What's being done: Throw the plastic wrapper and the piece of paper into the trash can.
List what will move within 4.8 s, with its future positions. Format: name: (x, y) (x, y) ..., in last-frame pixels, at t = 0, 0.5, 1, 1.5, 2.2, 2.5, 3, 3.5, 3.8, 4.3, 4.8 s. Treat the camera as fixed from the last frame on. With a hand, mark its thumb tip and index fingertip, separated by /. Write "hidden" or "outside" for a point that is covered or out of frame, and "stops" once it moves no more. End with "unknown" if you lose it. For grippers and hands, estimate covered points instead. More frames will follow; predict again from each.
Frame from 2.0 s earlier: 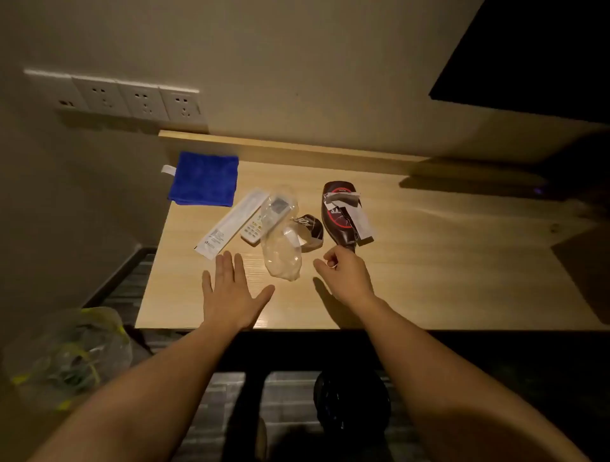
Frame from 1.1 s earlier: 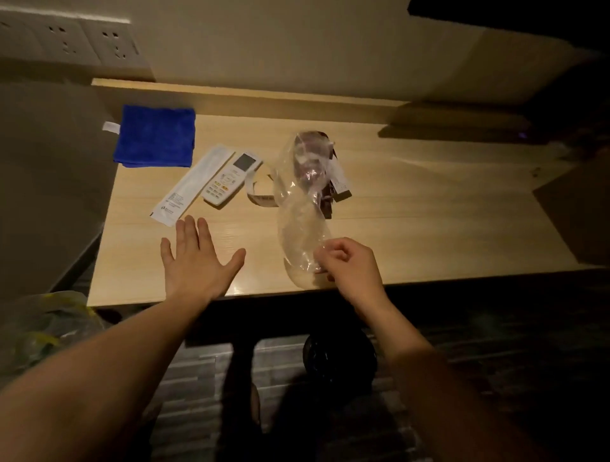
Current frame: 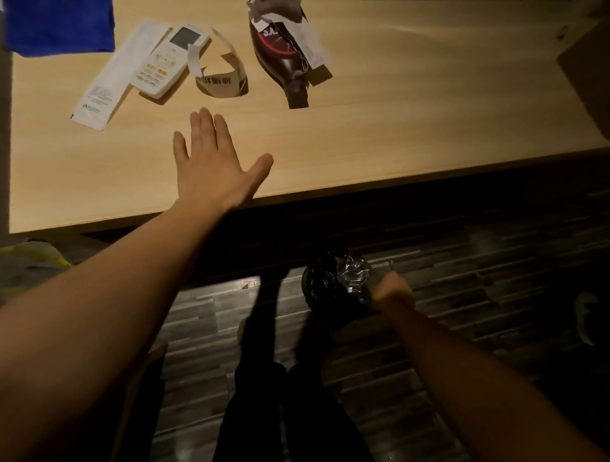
clear plastic wrapper: (355, 273) (330, 274) stops
curled printed paper band: (217, 72) (217, 72) (217, 72) (219, 57) (365, 234) (360, 272) (373, 283) (373, 283) (373, 283) (373, 283) hidden
torn white paper packet: (297, 30) (297, 30) (297, 30) (297, 30) (297, 30) (297, 30) (297, 30) (297, 30) (292, 17) (323, 47) (376, 254)
left hand: (266, 148)/(214, 109) (265, 148)/(211, 110) (264, 146)/(204, 110) (264, 145)/(205, 109) (265, 150)/(204, 115) (266, 149)/(204, 113) (265, 147)/(204, 112) (264, 145)/(203, 111) (264, 145)/(204, 111) (265, 145)/(205, 111) (264, 150)/(203, 116)
right hand: (372, 284)/(384, 287) (344, 239)/(352, 244) (245, 77)/(258, 50) (231, 68)/(238, 63) (377, 250)/(381, 242) (365, 281)/(370, 275) (377, 215)/(380, 211) (308, 56)/(330, 43) (311, 40)/(323, 53) (351, 73)/(352, 68) (400, 277)/(403, 278)

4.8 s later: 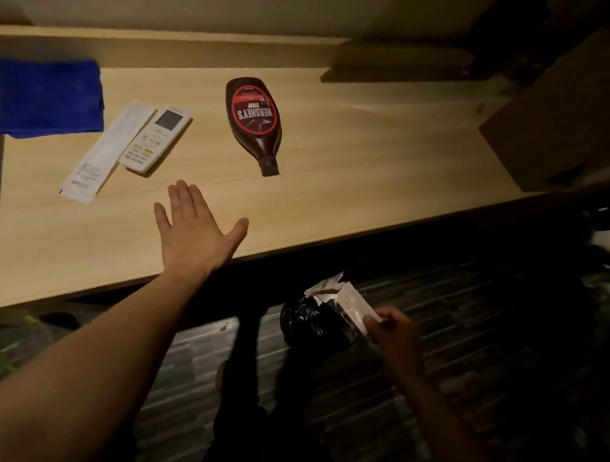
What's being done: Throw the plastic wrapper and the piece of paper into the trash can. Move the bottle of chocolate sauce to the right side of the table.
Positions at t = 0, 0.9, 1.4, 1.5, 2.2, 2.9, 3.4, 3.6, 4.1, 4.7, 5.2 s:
torn white paper packet: (345, 299) (319, 339) (319, 339) (319, 339) hidden hidden hidden hidden hidden hidden hidden
Hershey's chocolate sauce bottle: (254, 122) (254, 122) (254, 122) (254, 122) (254, 122) (254, 122) (251, 128) (254, 137) (275, 139) (347, 106) (418, 83)
left hand: (242, 216)/(186, 187) (240, 213)/(187, 182) (219, 190)/(152, 143) (215, 186)/(142, 131) (264, 157)/(201, 118) (271, 122)/(243, 154) (263, 147)/(251, 165) (239, 153)/(232, 152) (246, 130)/(236, 127) (348, 51)/(343, 46) (440, 33)/(443, 18)
right hand: (366, 320)/(368, 322) (315, 299)/(322, 295) (274, 178)/(306, 130) (272, 169)/(305, 116) (319, 132)/(331, 76) (260, 78)/(261, 44) (256, 106)/(222, 81) (268, 117)/(251, 92) (291, 128)/(289, 109) (366, 99)/(365, 87) (440, 82)/(443, 72)

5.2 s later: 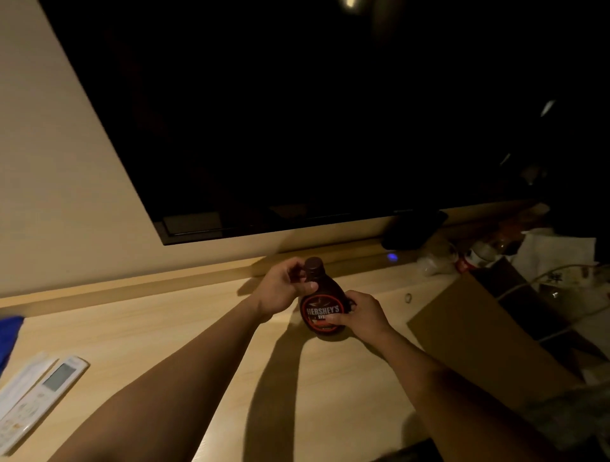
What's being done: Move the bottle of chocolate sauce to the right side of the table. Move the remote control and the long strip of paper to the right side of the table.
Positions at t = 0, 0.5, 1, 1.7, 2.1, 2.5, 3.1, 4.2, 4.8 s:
Hershey's chocolate sauce bottle: (322, 301) (339, 291) (338, 289) (349, 287) stops
white remote control: (40, 402) (40, 402) (40, 402) (40, 402) (40, 402) (32, 405) (49, 396) (266, 334) (323, 336)
left hand: (310, 287)/(312, 272) (338, 279)/(339, 264) (335, 284)/(330, 260) (123, 374)/(107, 363) (8, 422)/outside (20, 442)/outside (35, 452)/outside (164, 395)/(133, 369) (164, 395)/(132, 370)
right hand: (325, 321)/(333, 305) (345, 303)/(350, 287) (343, 306)/(353, 296) (192, 343)/(210, 322) (73, 380)/(94, 347) (55, 398)/(46, 371) (72, 391)/(70, 364) (280, 354)/(295, 334) (329, 358)/(350, 351)

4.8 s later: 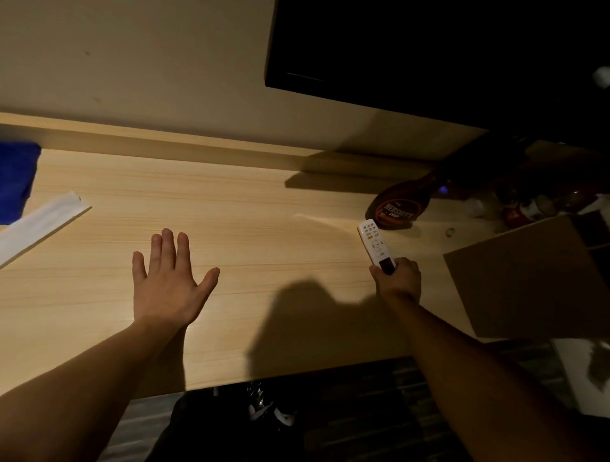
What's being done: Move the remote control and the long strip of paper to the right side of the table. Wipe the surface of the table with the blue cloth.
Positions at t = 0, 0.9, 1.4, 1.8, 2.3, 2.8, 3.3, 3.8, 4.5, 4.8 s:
long white paper strip: (36, 230) (36, 230) (16, 251) (42, 216) (241, 211) (350, 240) (347, 240) (327, 230) stops
blue cloth: (15, 181) (15, 181) (15, 181) (15, 181) (15, 181) (15, 181) (15, 181) (15, 181) (2, 189) outside
left hand: (213, 265)/(176, 234) (92, 291)/(28, 281) (107, 295)/(56, 288) (104, 291)/(48, 285) (183, 267)/(144, 241) (256, 260)/(228, 229) (255, 260)/(227, 229) (156, 241)/(138, 216) (17, 170)/outside (29, 173)/outside
right hand: (370, 269)/(390, 267) (130, 229)/(132, 189) (44, 228)/(37, 206) (79, 228)/(82, 210) (255, 237)/(265, 230) (351, 264)/(368, 261) (342, 271)/(366, 263) (210, 239)/(221, 219) (37, 250)/(87, 199) (40, 252)/(88, 200)

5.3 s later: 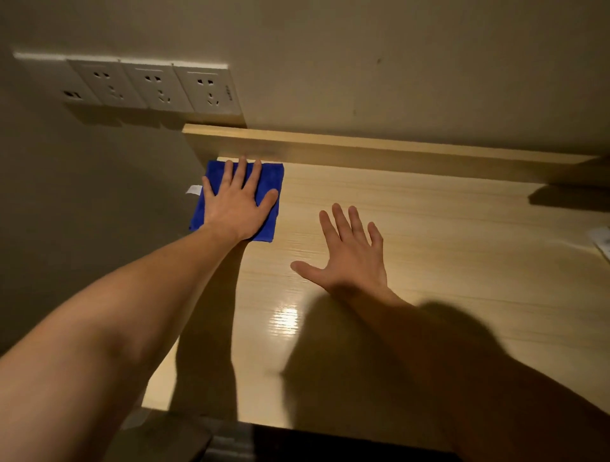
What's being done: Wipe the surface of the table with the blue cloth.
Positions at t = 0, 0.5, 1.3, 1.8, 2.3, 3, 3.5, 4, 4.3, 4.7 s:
blue cloth: (238, 201) (232, 237) (215, 328) (216, 351) (280, 197) (285, 212) (276, 264) (272, 323) (280, 363) (346, 227)
left hand: (273, 187)/(256, 158) (266, 230)/(248, 195) (255, 335)/(229, 284) (230, 349)/(228, 316) (297, 177)/(299, 181) (335, 217)/(323, 180) (331, 277)/(317, 231) (317, 332)/(306, 289) (320, 370)/(318, 339) (382, 213)/(377, 187)
right hand: (295, 259)/(325, 209) (292, 261)/(324, 210) (295, 262)/(322, 222) (361, 306)/(368, 272) (361, 306)/(367, 269) (361, 307)/(366, 268) (361, 307)/(368, 271) (383, 319)/(388, 285) (407, 326)/(407, 289) (406, 325)/(407, 287)

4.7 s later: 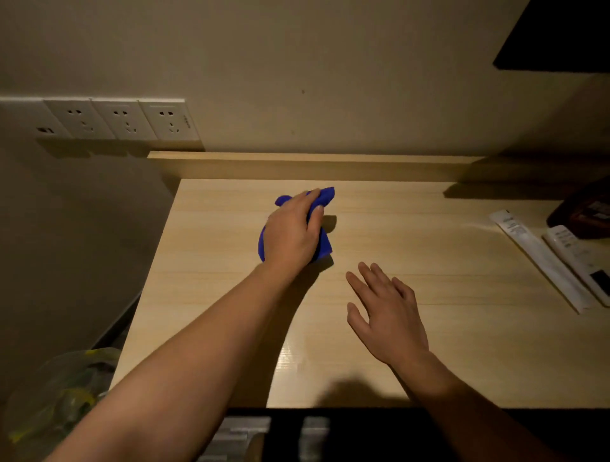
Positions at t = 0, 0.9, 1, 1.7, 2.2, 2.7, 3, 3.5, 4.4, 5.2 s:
blue cloth: (296, 227) (306, 210) (307, 210) (311, 270) (316, 333) (329, 374) (351, 256) (351, 208) (377, 325) (416, 255)
left hand: (318, 205)/(314, 188) (253, 243)/(242, 218) (253, 244)/(243, 217) (254, 244)/(242, 219) (253, 245)/(244, 220) (300, 272)/(291, 244) (308, 273)/(293, 243) (309, 273)/(293, 242) (310, 273)/(293, 244) (366, 262)/(346, 234)
right hand: (352, 303)/(351, 271) (273, 210)/(286, 183) (273, 209)/(286, 183) (274, 273)/(285, 239) (280, 336)/(288, 294) (321, 386)/(310, 373) (343, 247)/(338, 239) (326, 205)/(331, 184) (342, 325)/(350, 284) (410, 244)/(404, 235)

